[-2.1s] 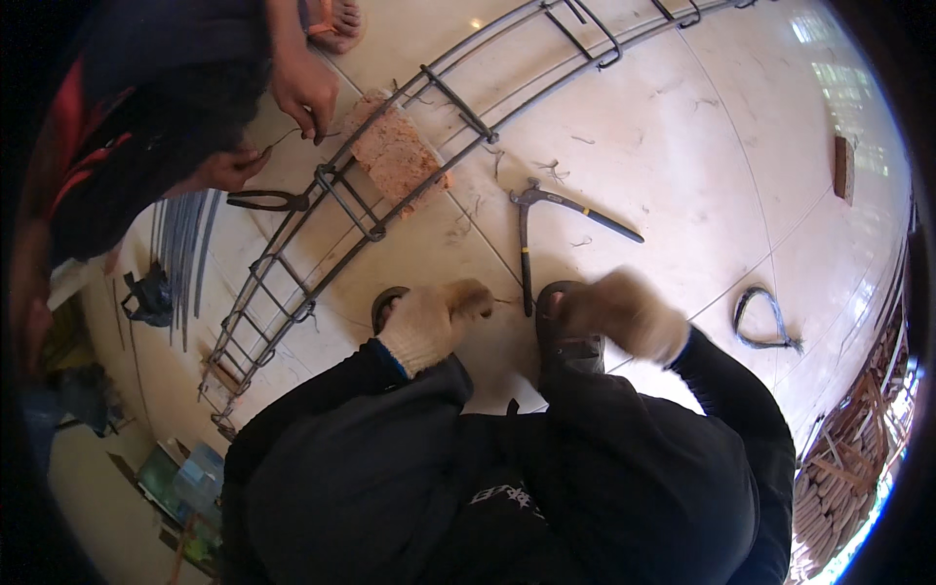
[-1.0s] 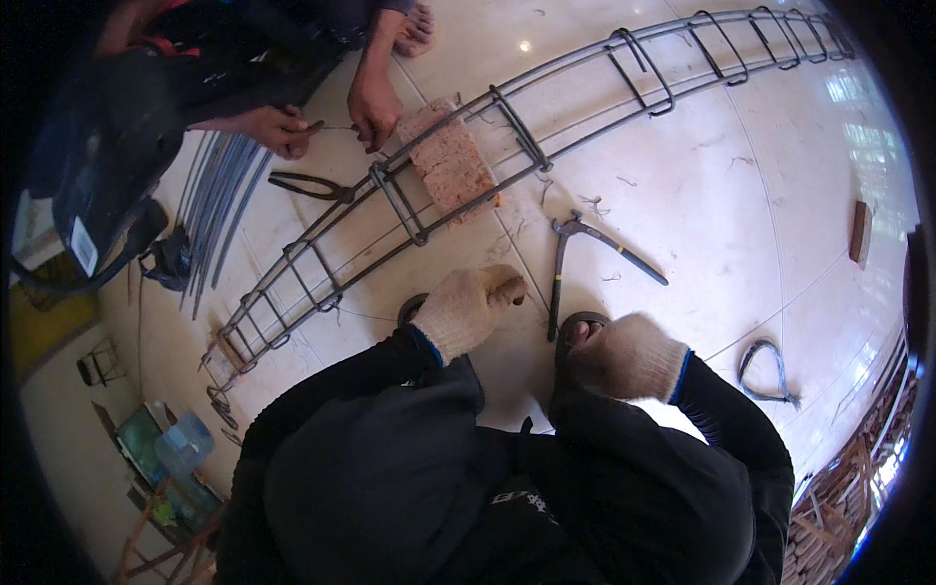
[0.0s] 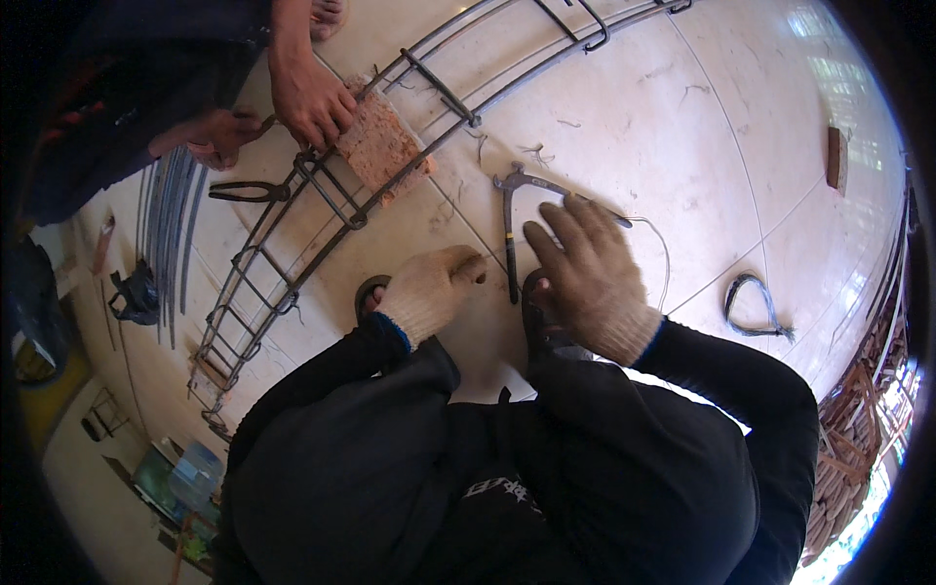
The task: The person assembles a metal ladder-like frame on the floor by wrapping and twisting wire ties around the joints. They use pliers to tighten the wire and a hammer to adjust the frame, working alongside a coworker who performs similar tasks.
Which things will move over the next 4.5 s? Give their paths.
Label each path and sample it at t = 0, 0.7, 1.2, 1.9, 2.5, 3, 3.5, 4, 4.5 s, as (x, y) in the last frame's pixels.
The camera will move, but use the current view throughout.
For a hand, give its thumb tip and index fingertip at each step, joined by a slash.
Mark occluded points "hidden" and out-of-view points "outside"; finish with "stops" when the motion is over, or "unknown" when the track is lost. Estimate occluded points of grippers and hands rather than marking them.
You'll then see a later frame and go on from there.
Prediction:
thin tie wire strand: (512, 252) (533, 262) (508, 248) (478, 231) (590, 252) (656, 258) hidden (638, 157) (618, 172)
left hand: (480, 264)/(475, 271) (486, 294)/(473, 286) (414, 268)/(414, 273) (345, 285)/(338, 287) (354, 278)/(345, 278) (404, 291)/(398, 290) (575, 202)/(585, 191) (625, 144)/(619, 95) (606, 174)/(604, 158)
right hand: (549, 259)/(541, 235) (591, 231)/(579, 235) (633, 224)/(621, 249) (803, 227)/(796, 227) (662, 199)/(686, 222) (721, 175)/(722, 162) unknown

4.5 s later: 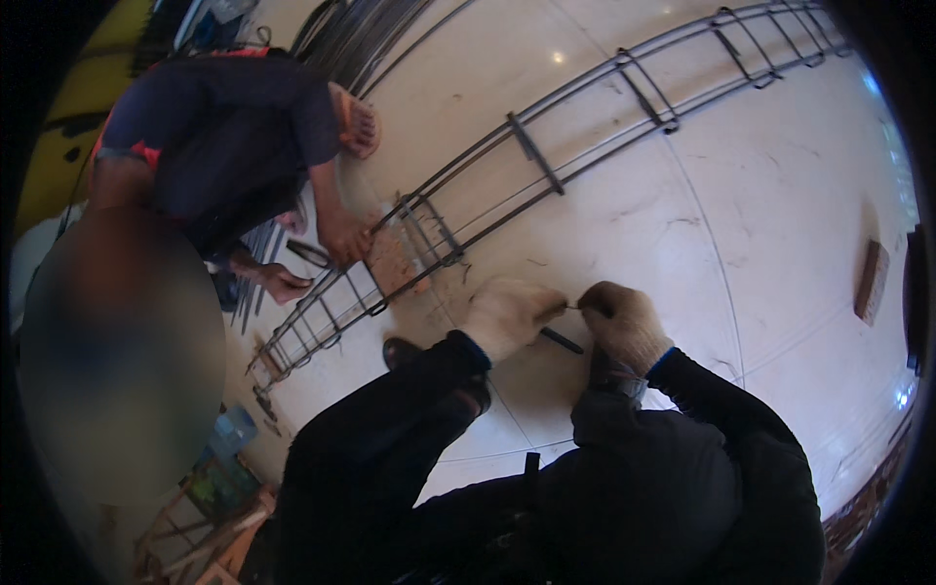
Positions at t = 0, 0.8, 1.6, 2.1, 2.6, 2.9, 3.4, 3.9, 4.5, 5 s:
thin tie wire strand: (572, 307) (612, 227) (608, 255) (557, 192) (559, 193) (557, 199) (547, 203) (541, 224) (525, 234) (542, 207)
left hand: (557, 310)/(564, 292) (554, 242)/(538, 205) (562, 172)/(553, 159) (551, 184)/(548, 166) (551, 196)/(549, 176) (548, 196)/(549, 180) (549, 203)/(554, 177) (545, 202)/(559, 181) (540, 195)/(548, 178) (530, 176)/(532, 172)
right hand: (585, 306)/(581, 299) (621, 242)/(613, 247) (565, 192)/(558, 200) (568, 192)/(559, 192) (570, 201)/(567, 197) (570, 209)/(558, 219) (546, 233)/(547, 228) (540, 240)/(543, 231) (554, 204)/(551, 211) (552, 214)/(556, 213)

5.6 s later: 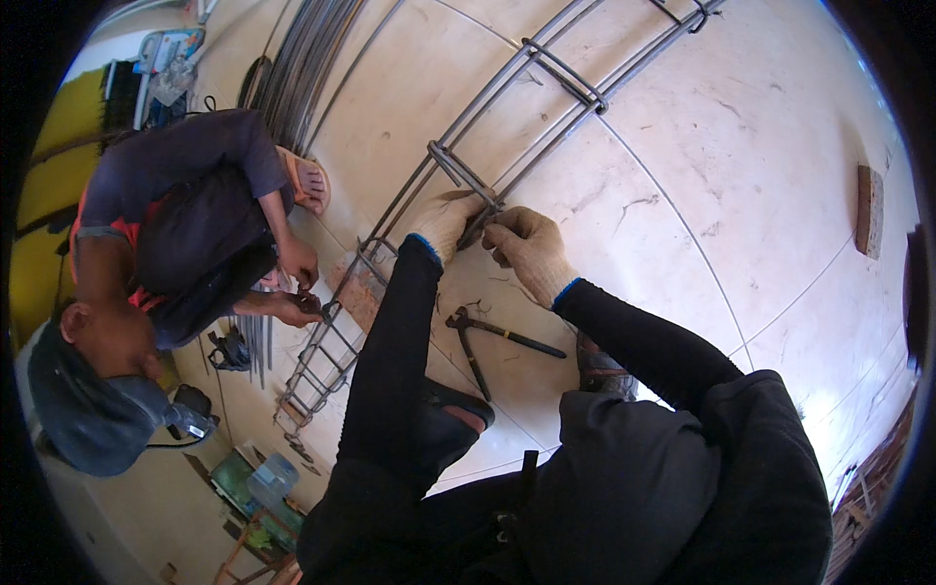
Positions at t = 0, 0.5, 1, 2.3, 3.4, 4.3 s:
thin tie wire strand: (484, 224) (492, 221) (498, 228) (495, 239) (551, 235) (509, 219)
left hand: (481, 193)/(490, 199) (479, 203)/(474, 211) (466, 215)/(461, 224) (468, 247)/(454, 236) (576, 336)/(564, 315) (523, 223)/(530, 232)
right hand: (489, 230)/(487, 232) (501, 219)/(490, 225) (483, 219)/(476, 224) (499, 212)/(498, 238) (594, 258)/(600, 279) (574, 256)/(575, 253)

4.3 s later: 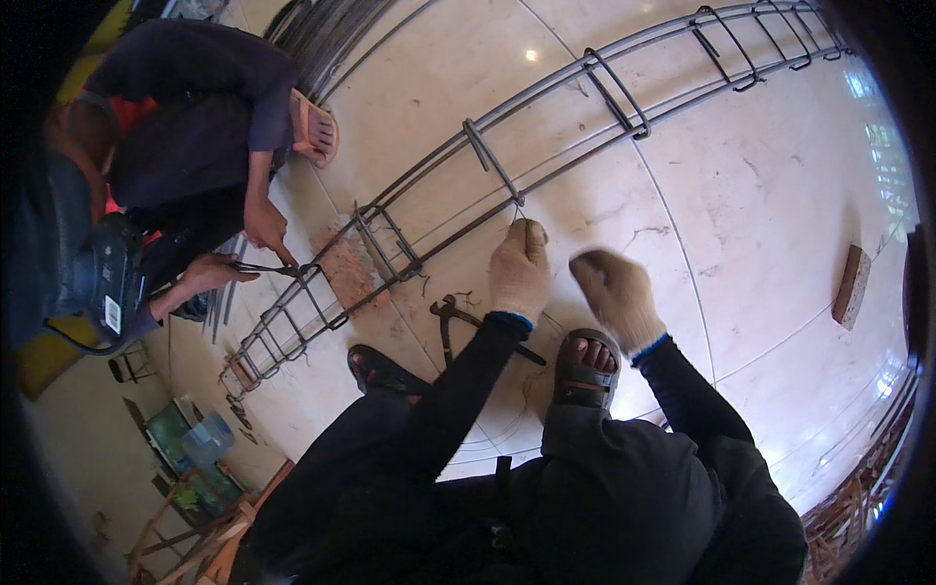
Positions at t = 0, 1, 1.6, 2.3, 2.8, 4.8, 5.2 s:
thin tie wire strand: (519, 216) (527, 212) (525, 215) (529, 226) (527, 213) (531, 229) (527, 259)
left hand: (534, 224)/(536, 235) (502, 209)/(530, 207) (513, 224)/(531, 229) (521, 241)/(519, 258) (507, 212)/(516, 237) (503, 212)/(515, 222) (479, 214)/(503, 220)
right hand: (579, 267)/(578, 265) (514, 206)/(538, 200) (528, 215)/(533, 215) (526, 214)/(527, 204) (517, 223)/(528, 221) (531, 238)/(518, 242) (523, 247)/(509, 252)

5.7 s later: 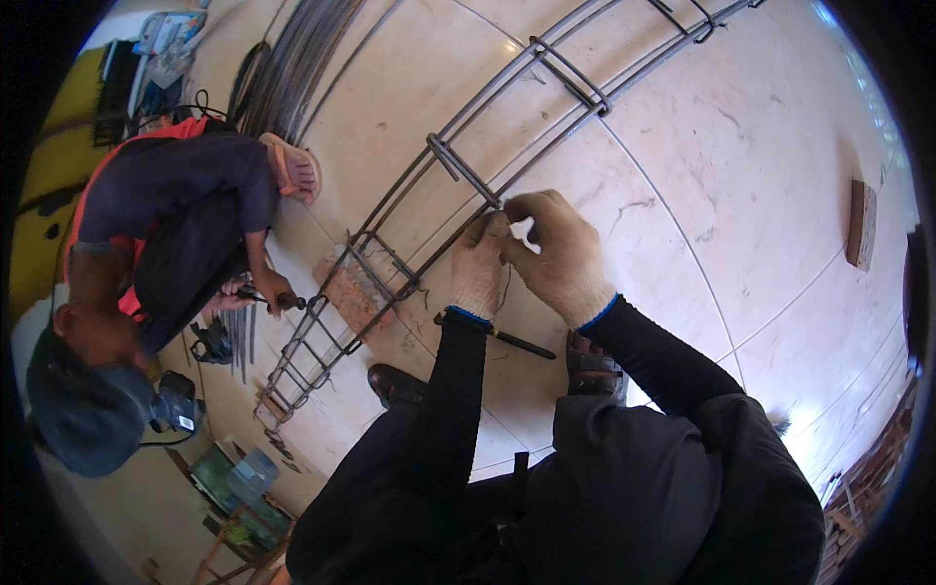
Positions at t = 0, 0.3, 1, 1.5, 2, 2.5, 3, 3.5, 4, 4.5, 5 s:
long black end-cutting pliers: (502, 336) (502, 336) (502, 336) (502, 336) (437, 329) (339, 434) (263, 446) (594, 275) (509, 275) (484, 275) (460, 298)
thin tie wire strand: (507, 263) (503, 244) (497, 242) (540, 283) (505, 268) (505, 268) (505, 268) (556, 260) (541, 264) (543, 300) (540, 252)
left hand: (500, 218)/(508, 217) (492, 218)/(506, 221) (465, 253)/(480, 239) (514, 309)/(519, 298) (471, 349)/(451, 343) (391, 436)/(382, 429) (434, 355)/(429, 331) (493, 214)/(526, 228) (514, 217)/(536, 231) (501, 222)/(537, 236) (529, 216)/(548, 216)
right hand: (513, 233)/(513, 208) (505, 211)/(505, 200) (511, 216)/(525, 205) (501, 219)/(499, 236) (543, 300)/(542, 297) (554, 276)/(548, 268) (510, 415)/(456, 386) (683, 337)/(641, 285) (622, 299)/(588, 263) (589, 280)/(585, 272) (557, 275)/(562, 288)

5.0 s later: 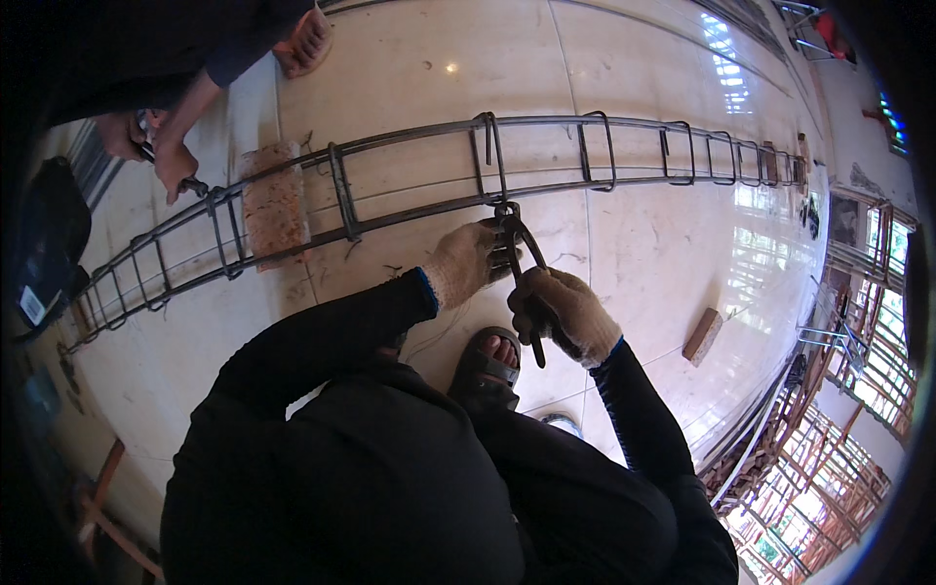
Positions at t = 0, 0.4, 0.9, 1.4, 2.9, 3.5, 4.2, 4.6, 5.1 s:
thin tie wire strand: (490, 256) (463, 319) (462, 317) (501, 219) stops
left hand: (494, 222)/(511, 230) (499, 237)/(515, 247) (502, 237)/(516, 250) (520, 209)/(543, 239) (558, 247)/(560, 265) (549, 250)/(557, 268) (544, 239)/(548, 255) (546, 239)/(556, 250) (549, 241)/(542, 264)
right hand: (529, 280)/(518, 292) (525, 303)/(513, 288) (520, 297)/(513, 294) (552, 261)/(537, 293) (548, 331)/(572, 288) (535, 325)/(526, 314) (525, 329)/(541, 313) (530, 322)/(536, 308) (523, 333)/(556, 296)

